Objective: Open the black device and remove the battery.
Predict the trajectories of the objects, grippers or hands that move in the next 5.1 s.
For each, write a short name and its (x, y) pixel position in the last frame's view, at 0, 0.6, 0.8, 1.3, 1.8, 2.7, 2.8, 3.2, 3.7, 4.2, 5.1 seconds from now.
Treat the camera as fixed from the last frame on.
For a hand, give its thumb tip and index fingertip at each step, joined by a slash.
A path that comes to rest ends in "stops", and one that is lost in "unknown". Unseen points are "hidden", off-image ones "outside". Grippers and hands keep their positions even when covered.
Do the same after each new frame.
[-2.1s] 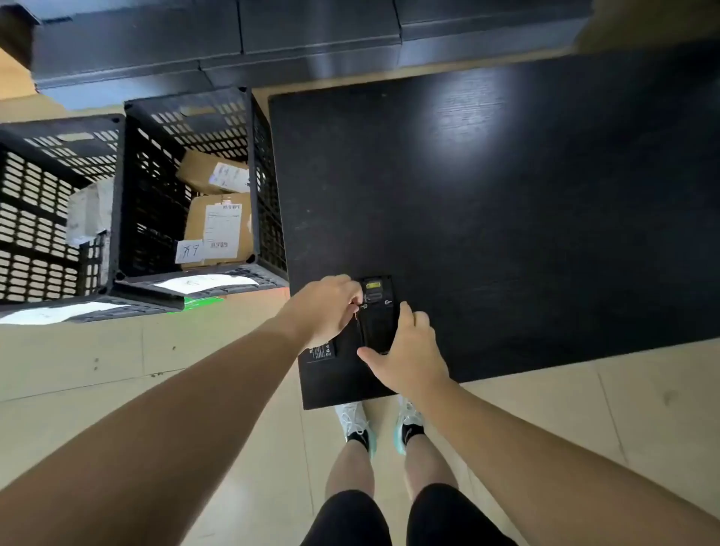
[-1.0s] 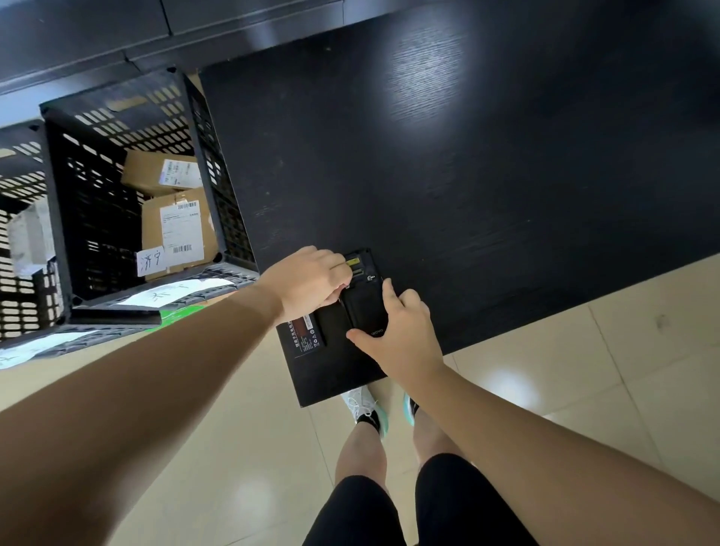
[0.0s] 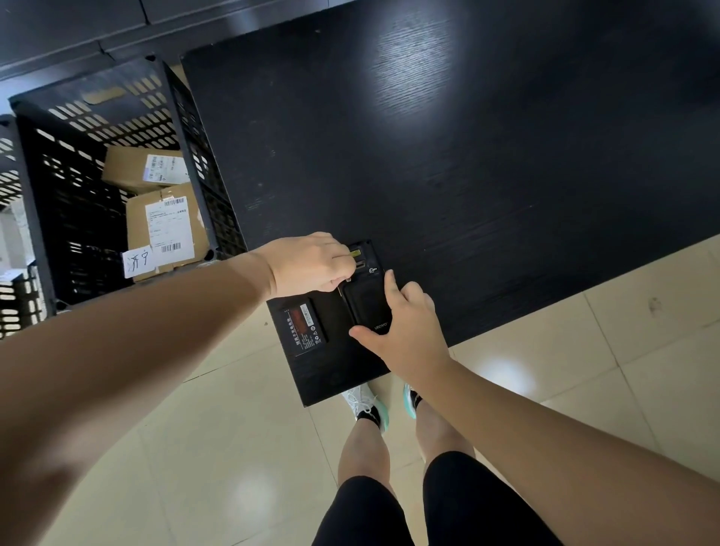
black battery cover: (368, 301) (368, 301) (368, 301) (368, 301) (368, 301) (368, 301) (368, 301) (368, 301) (367, 304) (369, 304) (441, 275)
left hand: (330, 269)/(331, 275) (397, 303)/(328, 280) (399, 302)/(328, 290) (395, 301)/(329, 292) (394, 300)/(329, 292) (395, 300)/(327, 292) (395, 300)/(328, 292) (404, 327)/(338, 294) (386, 314)/(341, 288) (374, 314)/(346, 286) (443, 296)/(417, 270)
right hand: (354, 321)/(394, 263) (390, 272)/(387, 266) (382, 271)/(377, 271) (383, 266)/(382, 269) (382, 265)/(382, 268) (378, 261)/(368, 265) (376, 263)/(377, 266) (374, 280)/(360, 271) (369, 281)/(360, 273) (386, 295)/(386, 282) (458, 274)/(458, 258)

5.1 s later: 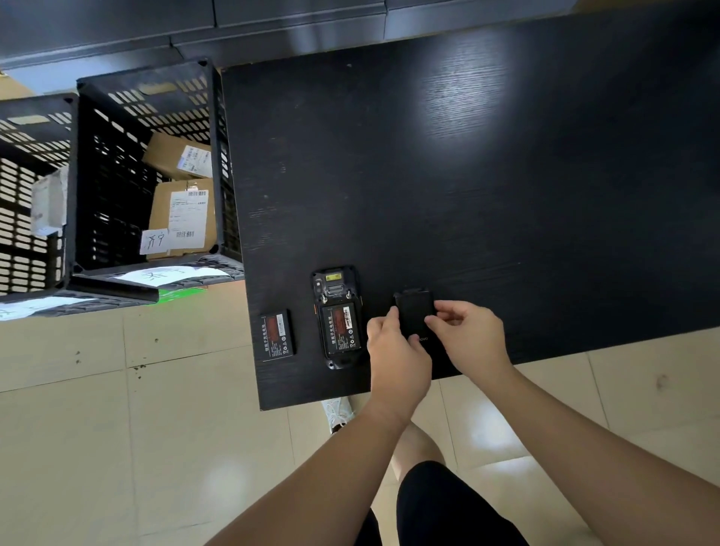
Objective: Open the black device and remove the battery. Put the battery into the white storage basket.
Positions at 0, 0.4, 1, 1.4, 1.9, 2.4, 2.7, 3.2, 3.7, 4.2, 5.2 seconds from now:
black battery with red label: (342, 328) (342, 328) (342, 328) (342, 326) (342, 328) (340, 327) (341, 325) (342, 298) outside hidden outside
left hand: (411, 334)/(393, 303) (413, 337)/(389, 304) (328, 349)/(316, 322) (329, 360)/(317, 334) (329, 358)/(318, 332) (334, 353)/(320, 330) (330, 346)/(325, 332) (332, 318)/(328, 303) (668, 246)/(708, 215) unknown
right hand: (431, 316)/(436, 300) (430, 318)/(434, 301) (355, 345)/(358, 313) (356, 346)/(360, 316) (355, 348)/(363, 325) (354, 341)/(361, 318) (355, 338)/(358, 321) (360, 312)/(363, 298) (711, 261)/outside outside outside

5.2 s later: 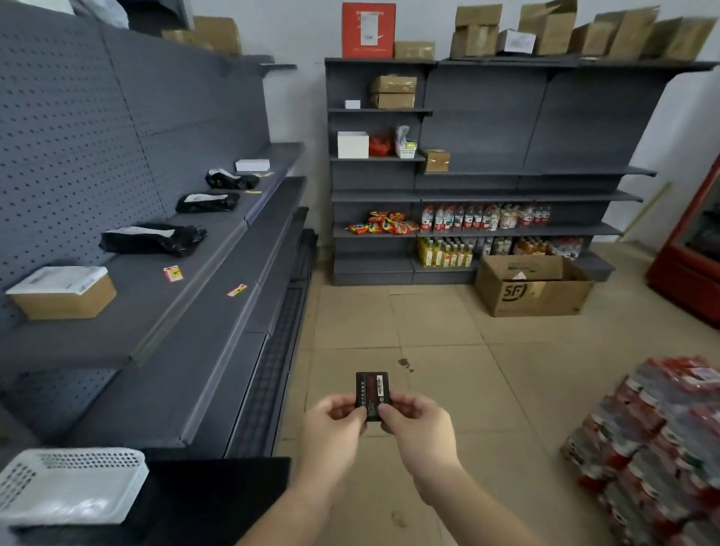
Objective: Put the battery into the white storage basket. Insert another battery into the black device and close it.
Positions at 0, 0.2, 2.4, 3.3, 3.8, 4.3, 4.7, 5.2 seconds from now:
black battery with red label: (372, 395) (353, 360) (81, 476) (86, 470) hidden hidden hidden hidden
left hand: (360, 414)/(360, 400) (343, 376)/(341, 364) (86, 477)/(96, 471) outside outside unknown
right hand: (383, 411)/(385, 401) (362, 372)/(364, 363) (100, 471)/(111, 473) outside outside unknown

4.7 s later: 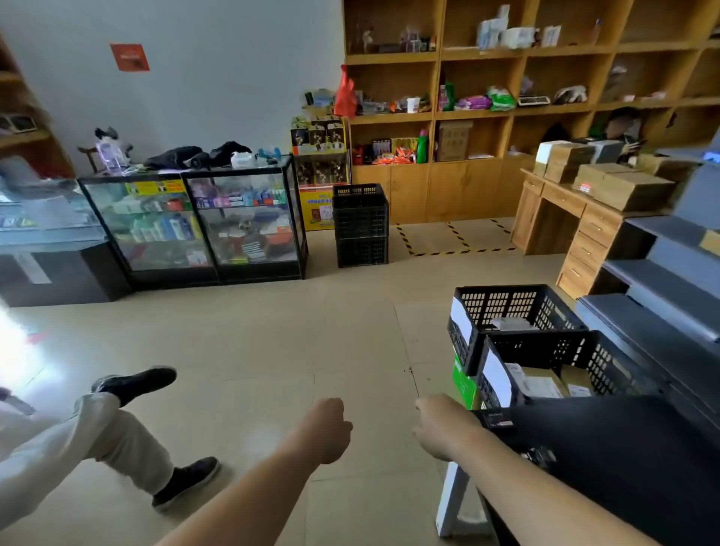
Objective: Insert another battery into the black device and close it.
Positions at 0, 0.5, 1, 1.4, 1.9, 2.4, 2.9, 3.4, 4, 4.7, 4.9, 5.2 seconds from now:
black battery with red label: (497, 420) (497, 420) (497, 420) (497, 420) (499, 421) (500, 421) (518, 457) stops
left hand: (346, 420)/(338, 413) (375, 324)/(367, 322) (532, 347)/(528, 350) (531, 394)/(530, 396) (498, 403)/(495, 408) (496, 404)/(500, 409) (509, 437)/(516, 441) (505, 440)/(516, 449) (508, 442)/(514, 446) (506, 450)/(513, 444) stops
right hand: (420, 424)/(420, 413) (416, 330)/(416, 330) (570, 368)/(578, 375) (562, 426)/(564, 434) (507, 419)/(509, 429) (499, 413)/(498, 418) (516, 454)/(524, 462) (514, 463)/(521, 469) (518, 464)/(525, 470) (514, 466)/(525, 476) stops

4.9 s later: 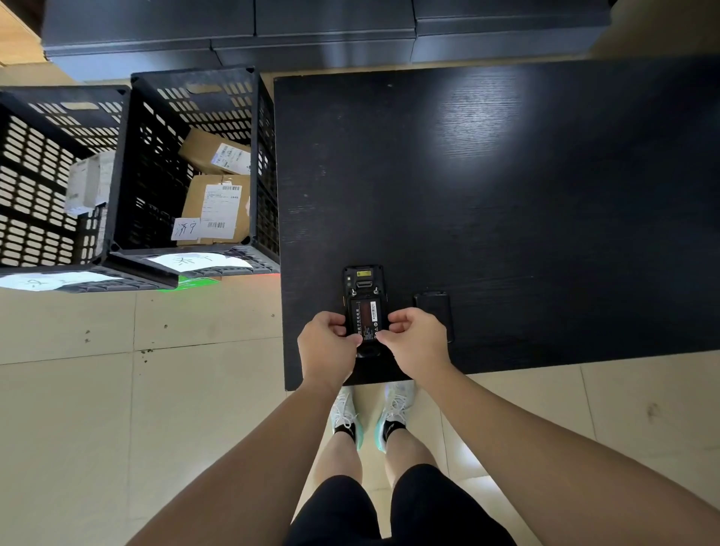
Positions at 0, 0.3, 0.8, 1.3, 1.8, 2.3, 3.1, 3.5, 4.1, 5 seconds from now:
black battery cover: (434, 313) (434, 313) (434, 314) (433, 314) (410, 308) (365, 317) stops
left hand: (357, 336)/(344, 320) (356, 337)/(343, 319) (428, 329)/(417, 313) (433, 332)/(420, 319) (401, 317)/(389, 304) (351, 326)/(350, 313) (351, 332)/(350, 319) (352, 330)/(351, 314) (350, 320)/(340, 309) (354, 300)/(342, 291)
right hand: (380, 333)/(389, 319) (380, 332)/(389, 318) (453, 319)/(459, 303) (447, 323)/(453, 309) (421, 313)/(429, 303) (377, 317)/(384, 308) (380, 326)/(386, 317) (379, 322)/(385, 313) (381, 315)/(390, 306) (369, 298)/(388, 292)

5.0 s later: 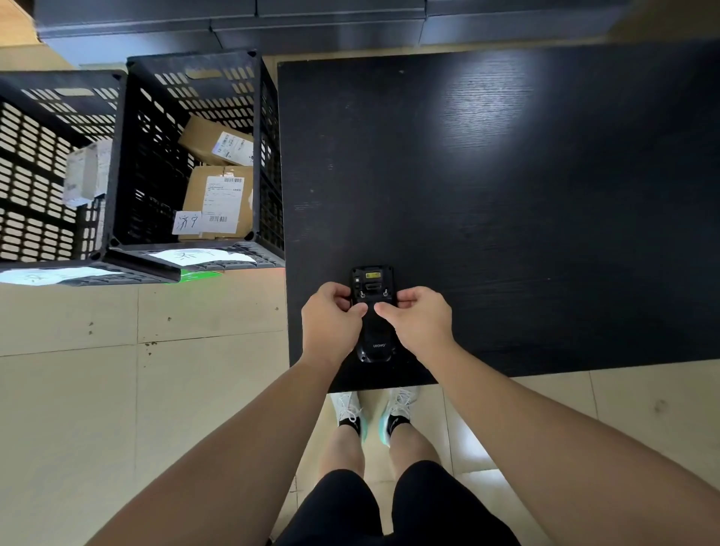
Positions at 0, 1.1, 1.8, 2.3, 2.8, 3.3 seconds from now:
left hand: (363, 303)/(350, 293) (354, 289)/(355, 290) (357, 295)/(354, 294) (386, 324)/(358, 305) stops
right hand: (379, 301)/(398, 294) (379, 303)/(398, 295) (378, 304)/(399, 294) (393, 294)/(390, 290) (386, 290)/(382, 285) (389, 289)/(389, 285)

